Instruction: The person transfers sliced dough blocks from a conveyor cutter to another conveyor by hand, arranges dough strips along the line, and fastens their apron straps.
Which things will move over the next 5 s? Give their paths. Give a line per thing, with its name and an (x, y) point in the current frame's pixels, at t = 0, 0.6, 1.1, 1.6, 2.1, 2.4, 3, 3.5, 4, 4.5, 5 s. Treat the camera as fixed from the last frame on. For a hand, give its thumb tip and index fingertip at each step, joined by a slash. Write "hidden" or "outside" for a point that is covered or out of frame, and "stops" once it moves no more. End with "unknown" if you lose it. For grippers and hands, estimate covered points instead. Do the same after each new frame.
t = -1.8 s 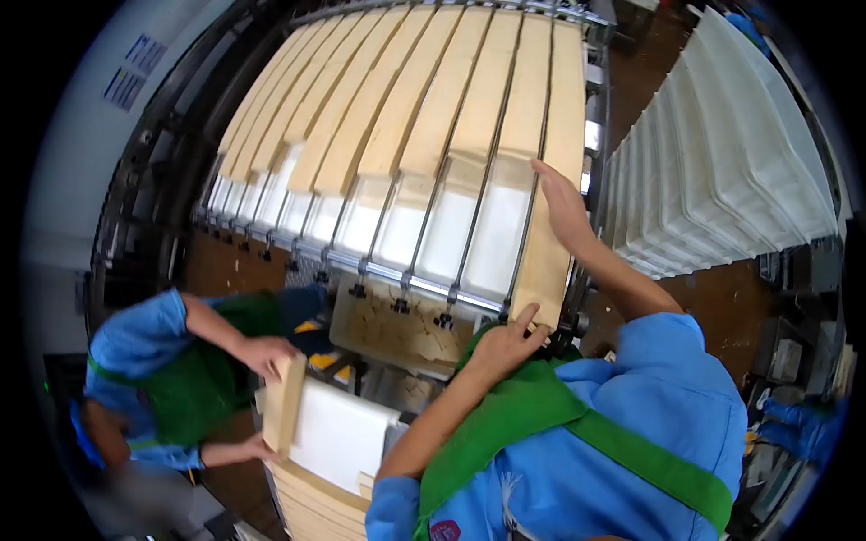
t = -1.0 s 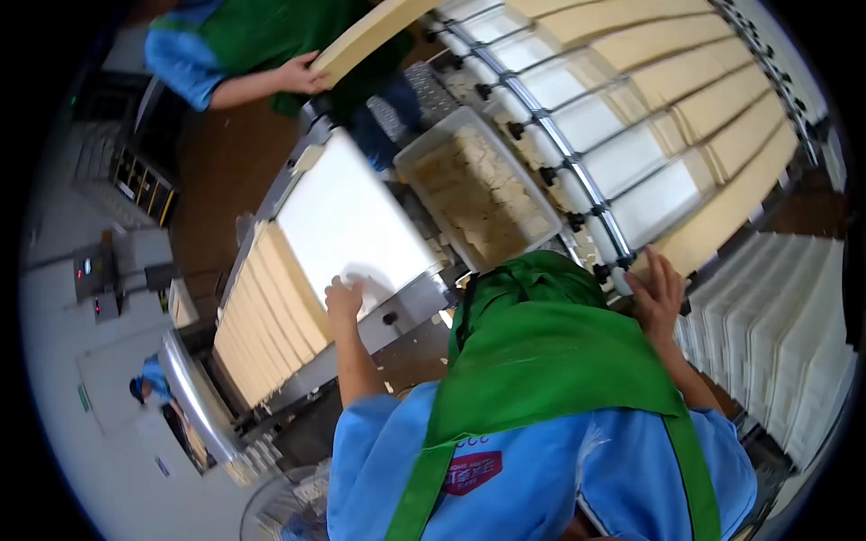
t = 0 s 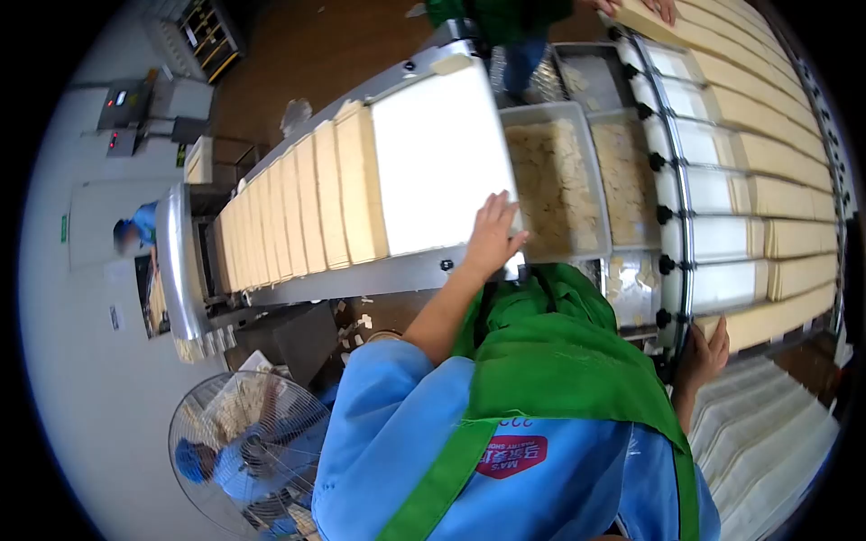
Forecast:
long layered dough block: (360, 184) (358, 183) (362, 175) (443, 151) (673, 240) (718, 293) (741, 295) (771, 289) (752, 285) stops
long layered dough block: (311, 204) (311, 204) (311, 204) (311, 204) (311, 204) (311, 204) (311, 204) (311, 204) (311, 204) (357, 186) (353, 181)
left hand: (523, 233)/(514, 204) (388, 251)/(353, 250) (396, 237)/(359, 233) (433, 232)/(402, 213) (588, 261)/(611, 230) (641, 308)/(671, 322) (667, 312)/(685, 318) (672, 287)/(687, 280) (573, 227)/(572, 208) (376, 250)/(344, 255) (386, 238)/(347, 238)
right hand: (694, 332)/(696, 326) (458, 179)/(461, 150) (337, 138)/(347, 109) (441, 114)/(477, 81) (734, 241)/(749, 260) (762, 278)/(758, 286) (770, 278)/(776, 279) (708, 305)/(711, 291) (699, 285)/(700, 278) (531, 209)/(532, 195) (354, 142)/(361, 113)

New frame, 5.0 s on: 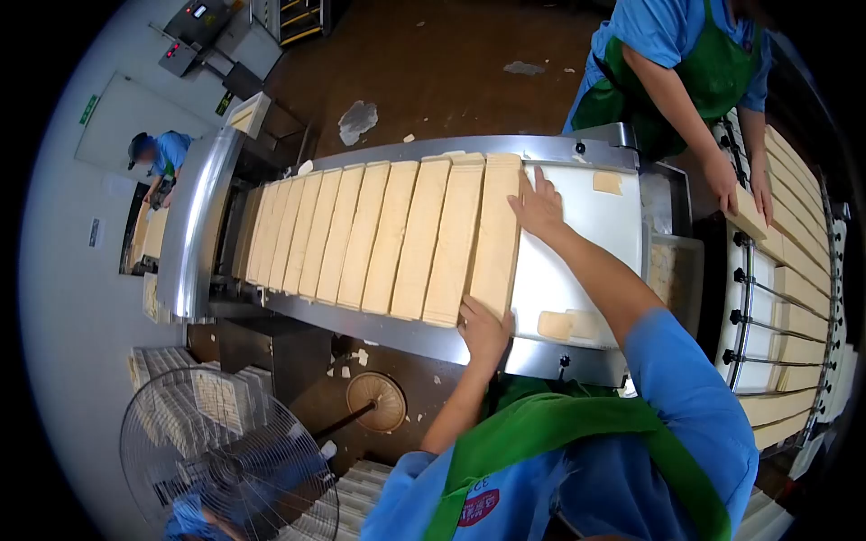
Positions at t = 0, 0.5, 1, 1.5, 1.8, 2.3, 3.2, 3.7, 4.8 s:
long layered dough block: (495, 239) (528, 251) (679, 294) (751, 383) (759, 382) (771, 386) (782, 382) (773, 381) (773, 381)
long layered dough block: (419, 239) (419, 239) (419, 239) (419, 239) (419, 239) (419, 239) (419, 239) (475, 239) (575, 247)
left hand: (508, 314)/(462, 297) (521, 319)/(484, 293) (629, 326)/(626, 288) (725, 407)/(748, 375) (736, 400)/(756, 373) (745, 396)/(761, 376) (628, 341)/(636, 320) (485, 317)/(446, 306) (550, 326)/(525, 289)
right hand: (511, 198)/(527, 172) (540, 191)/(561, 169) (718, 281)/(739, 291) (778, 369)/(773, 376) (781, 370)/(778, 377) (778, 375)/(783, 374) (745, 369)/(746, 362) (632, 303)/(626, 296) (584, 198)/(615, 183)

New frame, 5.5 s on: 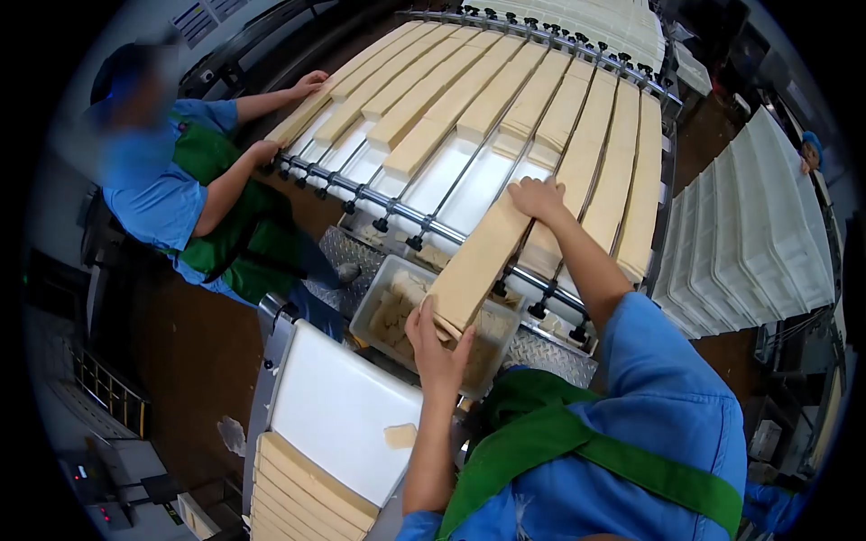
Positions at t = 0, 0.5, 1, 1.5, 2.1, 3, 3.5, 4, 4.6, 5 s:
long layered dough block: (480, 257) (515, 206) (527, 181) (509, 205) (499, 236) stops
small dough scrap: (448, 326) (484, 272) (491, 248) (428, 350) hidden hidden hidden hidden hidden hidden
left hand: (467, 329)/(425, 298) (503, 277)/(469, 246) (507, 256)/(481, 226) (442, 383)/(426, 374) (487, 464)/(495, 470) (489, 478)/(479, 468) (487, 465)/(462, 463) (483, 467)/(465, 461) (484, 461)/(467, 453) (493, 455)/(476, 451)
right hand: (510, 186)/(527, 182) (526, 156)/(538, 155) (497, 205)/(494, 182) (491, 249)/(479, 243) (457, 436)/(446, 451) (473, 467)/(461, 463) (494, 460)/(495, 452) (480, 461)/(471, 461) (488, 461)/(489, 453) (490, 448)/(490, 443)

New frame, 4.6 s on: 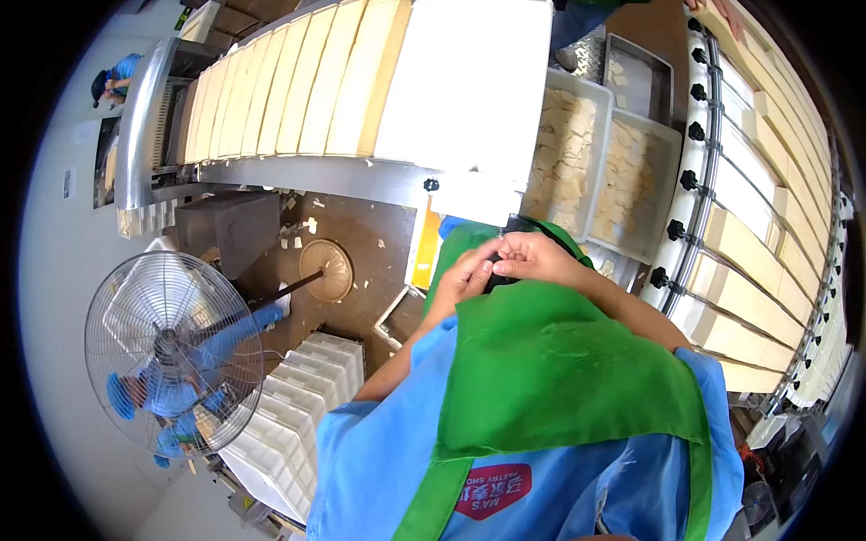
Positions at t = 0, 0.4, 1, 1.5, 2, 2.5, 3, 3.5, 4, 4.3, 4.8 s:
long layered dough block: hidden hidden (363, 73) (363, 73) (363, 73) (363, 73) (363, 73) (363, 73) (363, 73) (370, 56) (445, 52)
left hand: (491, 265)/(494, 239) (508, 275)/(510, 252) (483, 263)/(479, 255) (498, 265)/(493, 265) (514, 276)/(507, 275) (482, 264)/(487, 263) (484, 261)/(487, 268) (467, 276)/(471, 272) (311, 230)/(282, 232) (387, 159)/(352, 141) (413, 148)/(384, 113)
right hand: (496, 271)/(502, 267) (517, 269)/(522, 266) (494, 274)/(501, 274) (505, 232)/(514, 230) (523, 226)/(520, 244) (481, 259)/(489, 258) (488, 235)/(498, 225) (441, 249)/(442, 254) (417, 55)/(436, 39) (388, 12)/outside (462, 8)/outside

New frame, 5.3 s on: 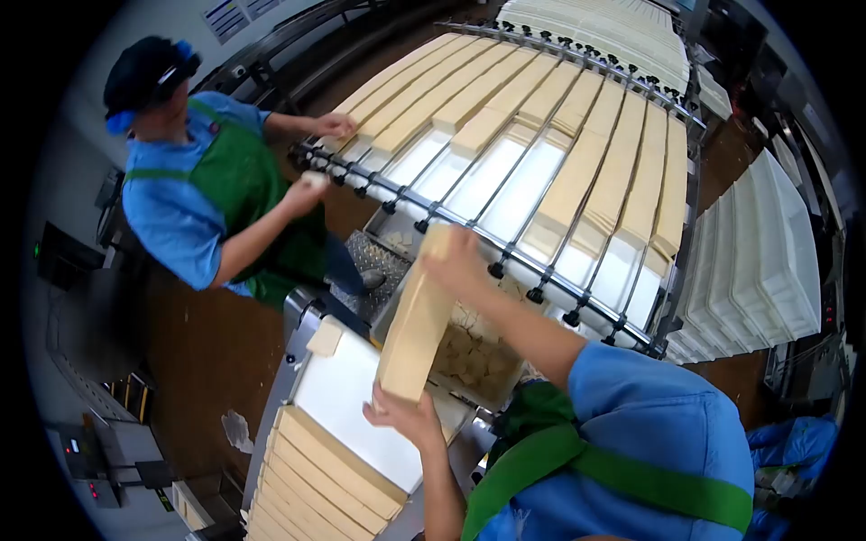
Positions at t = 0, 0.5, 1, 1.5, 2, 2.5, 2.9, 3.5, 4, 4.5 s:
long layered dough block: (418, 312) (515, 195) (528, 177) (540, 158) (535, 165) stops
long layered dough block: (329, 477) (329, 477) (329, 477) (329, 477) (341, 465) (343, 453) (362, 421) (599, 333) (652, 318) (666, 286)
small dough scrap: hidden (486, 238) (474, 259) (459, 283) hidden hidden hidden hidden hidden hidden
left hand: (419, 393)/(373, 384) (500, 249)/(473, 218) (517, 220)/(507, 196) (470, 304)/(449, 286) (401, 501)/(380, 524) (395, 487)/(368, 503) (405, 473)/(367, 474) (558, 411)/(561, 382) (619, 406)/(632, 399) (625, 369)/(627, 360)
right hand: (426, 262)/(452, 229) (538, 140)/(549, 142) (542, 129)/(552, 122) (521, 156)/(512, 151) (382, 441)/(367, 438) (285, 450)/(275, 427) (322, 394)/(324, 361) (641, 265)/(654, 262) (655, 257)/(656, 252) (645, 363)/(653, 304)

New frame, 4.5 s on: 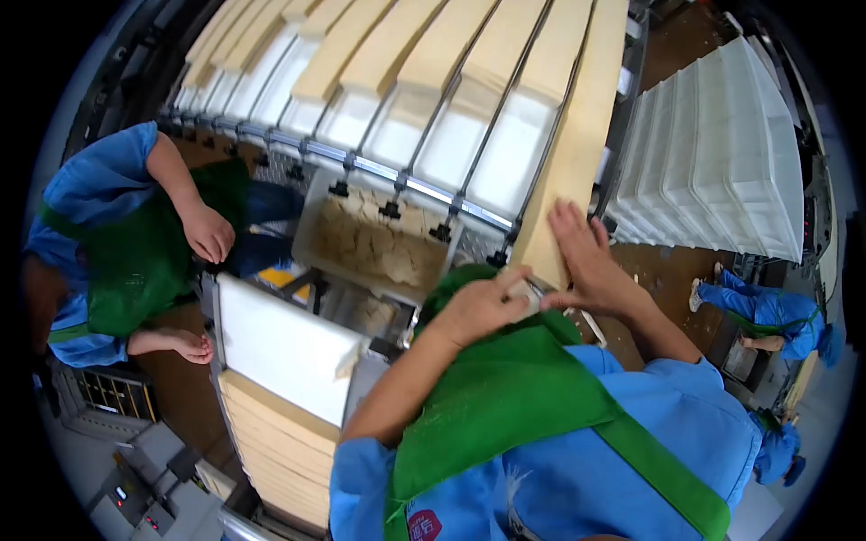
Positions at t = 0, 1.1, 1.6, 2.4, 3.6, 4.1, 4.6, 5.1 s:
long layered dough block: (564, 196) (534, 176) stops
left hand: (516, 302)/(520, 288) (416, 334)/(426, 333) (398, 351)/(409, 358) (424, 363)/(420, 349) (413, 346)/(418, 343) (421, 350)/(415, 341) (411, 352)/(425, 345) (435, 348)/(432, 348)
right hand: (545, 295)/(556, 214) (530, 134)/(532, 82) (405, 342)/(398, 339) (413, 335)/(410, 337) (398, 335)/(392, 325) (424, 352)/(423, 342) (413, 345)/(436, 340) (431, 301)/(449, 308)

